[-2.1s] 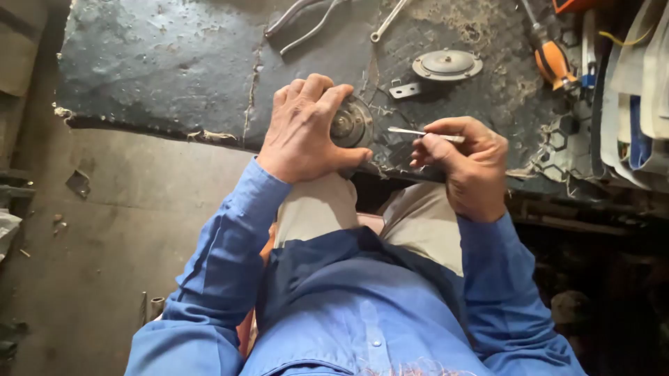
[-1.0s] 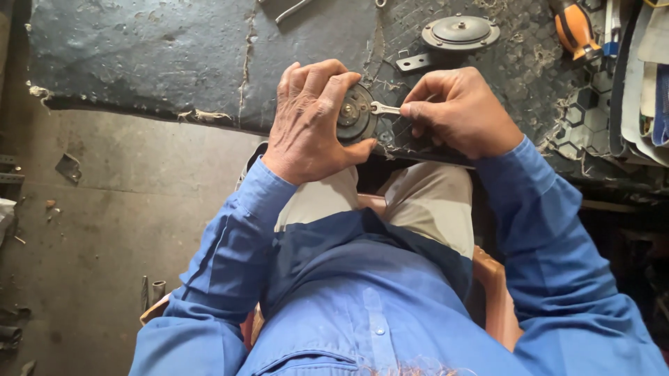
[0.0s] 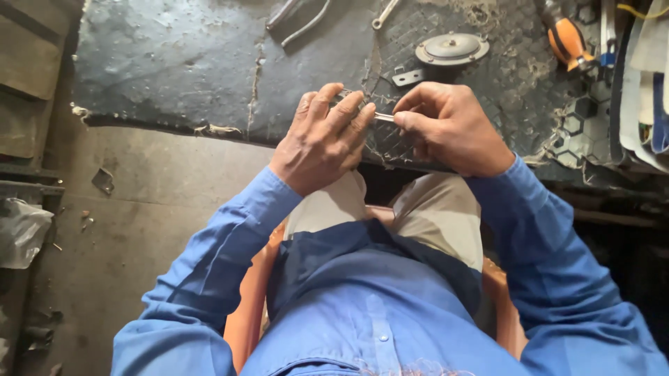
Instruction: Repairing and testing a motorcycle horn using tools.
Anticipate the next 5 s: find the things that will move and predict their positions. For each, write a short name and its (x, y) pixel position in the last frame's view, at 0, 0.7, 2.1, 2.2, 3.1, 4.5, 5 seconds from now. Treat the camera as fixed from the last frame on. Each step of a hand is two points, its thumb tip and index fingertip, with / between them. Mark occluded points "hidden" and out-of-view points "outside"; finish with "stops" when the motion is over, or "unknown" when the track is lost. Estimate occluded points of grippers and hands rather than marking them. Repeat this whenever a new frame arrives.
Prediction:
round black horn with terminals: (343, 107) (284, 72) (290, 47) (291, 47) (292, 60) hidden hidden
small silver open-ended wrench: (397, 119) outside outside outside outside hidden hidden
long orange-handled screwdriver: (552, 16) outside (434, 152) (440, 151) (447, 100) (419, 185) (430, 198)
left hand: (359, 143)/(369, 105) (258, 43)/(277, 36) (308, 39)/(288, 22) (310, 38)/(290, 23) (307, 42)/(287, 32) unknown
right hand: (398, 121)/(396, 121) (564, 43)/(600, 26) (479, 215)/(478, 182) (484, 221)/(486, 186) (495, 162)/(489, 130) (481, 254)/(448, 240) (492, 270)/(457, 258)

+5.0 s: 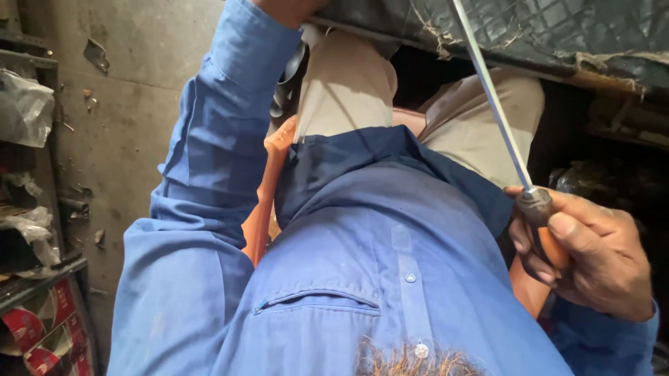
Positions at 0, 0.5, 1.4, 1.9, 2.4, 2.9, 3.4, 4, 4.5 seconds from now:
long orange-handled screwdriver: (500, 115) (491, 112) (493, 131) (489, 133) (494, 126) (496, 123) (497, 122) (499, 130) (502, 125)
right hand: (564, 214)/(517, 193) (567, 207)/(512, 194) (548, 206)/(519, 181) (537, 207)/(514, 186) (535, 201)/(520, 179) (534, 196)/(521, 173) (534, 201)/(528, 174) (543, 197)/(521, 181) (546, 193)/(529, 174)

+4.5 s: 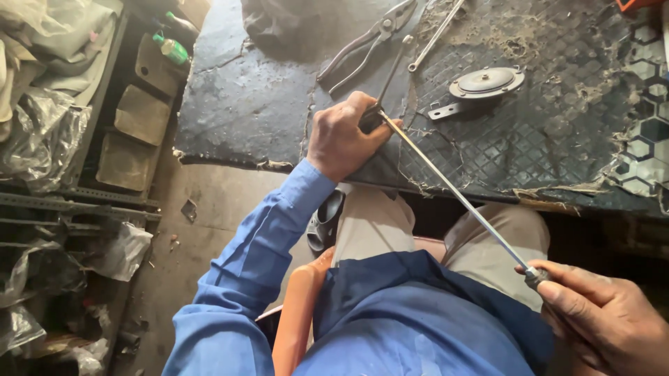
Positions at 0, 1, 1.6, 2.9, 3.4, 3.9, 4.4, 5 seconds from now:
round black horn with terminals: (370, 119) (363, 114) (368, 112) (353, 145) (359, 153) (360, 161) (363, 176) (375, 194)
small silver open-ended wrench: (393, 71) (380, 64) (393, 70) hidden (410, 199) (408, 195) (414, 211) (412, 241)
long orange-handled screwdriver: (491, 231) (492, 222) (546, 187) (412, 120) stops
left hand: (399, 122)/(373, 104) (397, 113)/(367, 96) (391, 114)/(369, 100) (369, 172)/(353, 112) (378, 190)/(355, 114) (378, 196)/(359, 129) (361, 196)/(318, 124) (327, 167)/(381, 158)
right hand: (550, 290)/(532, 273) (539, 286)/(533, 260) (539, 254)/(529, 246) (395, 47)/(401, 54) (410, 200)/(405, 197) (408, 194)/(402, 195) (420, 214)/(404, 186) (417, 241)/(402, 242)

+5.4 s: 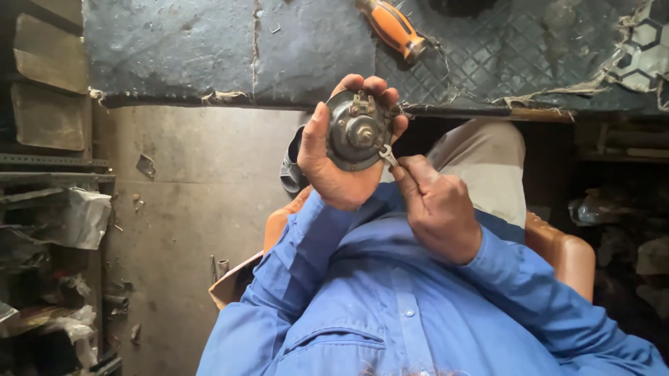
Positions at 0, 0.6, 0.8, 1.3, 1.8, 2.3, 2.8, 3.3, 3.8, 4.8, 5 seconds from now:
round black horn with terminals: (359, 129) (364, 135) (366, 136) (349, 134) (355, 138) (347, 136) (354, 139) (350, 137) (351, 125) (355, 136) (361, 133)
small silver open-ended wrench: (399, 171) (406, 167) (404, 166) (394, 171) (394, 169) (391, 168) (397, 165) (389, 170) (393, 158) (401, 159) (409, 167)
left hand: (312, 108)/(353, 87) (328, 110)/(362, 93) (329, 111)/(364, 95) (300, 116)/(343, 91) (319, 120)/(346, 94) (301, 116)/(340, 93) (314, 110)/(352, 88) (310, 120)/(346, 94) (313, 98)/(357, 80) (313, 102)/(353, 80) (317, 100)/(363, 82)
right hand: (397, 172)/(396, 168) (403, 176)/(419, 178) (410, 175)/(424, 171) (387, 174)/(396, 176) (389, 175)/(403, 179) (385, 174)/(397, 177) (401, 168)/(408, 166) (383, 173)/(396, 181) (396, 170)/(410, 169) (404, 172)/(417, 170) (402, 181)/(416, 181)

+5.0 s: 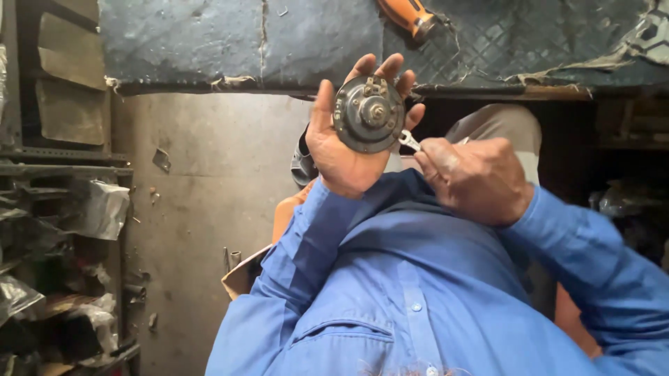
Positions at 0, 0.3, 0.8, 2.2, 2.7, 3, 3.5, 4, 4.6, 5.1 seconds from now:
small silver open-ended wrench: (420, 148) (394, 167) (394, 164) (395, 160) (398, 162) (406, 149) (397, 160) (408, 153) (395, 159) (408, 161)
left hand: (323, 82)/(370, 60) (329, 91)/(353, 71) (342, 112)/(350, 74) (333, 114)/(345, 74) (352, 120)/(361, 86) (335, 103)/(359, 69) (319, 106)/(354, 78) (335, 97)/(365, 75) (340, 120)/(357, 86) (323, 90)/(361, 78)
right hand: (413, 163)/(428, 162) (392, 174)/(398, 176) (394, 171)/(402, 173) (396, 166)/(397, 165) (395, 170)/(400, 169) (414, 165)/(422, 163) (395, 166)/(400, 171) (406, 163)/(422, 161) (393, 164)/(397, 166) (403, 168)/(407, 167)

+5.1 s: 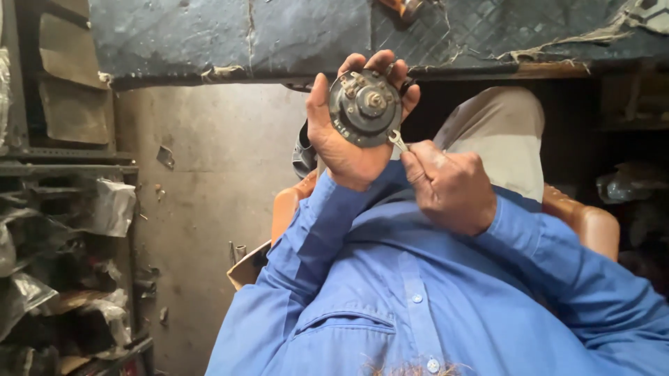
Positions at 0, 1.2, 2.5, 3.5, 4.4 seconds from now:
round black horn with terminals: (365, 107) (368, 112) (382, 128) (376, 121) (374, 127)
small silver open-ended wrench: (406, 151) (400, 161) (397, 167) (406, 170) (407, 167)
left hand: (316, 81)/(354, 67) (340, 96)/(357, 76) (343, 82)/(382, 83) (351, 103)/(356, 95) (346, 109)/(355, 99)
right hand: (401, 159)/(406, 158) (400, 166)/(399, 172) (395, 173)/(400, 176) (410, 170)/(399, 188) (408, 165)/(404, 184)

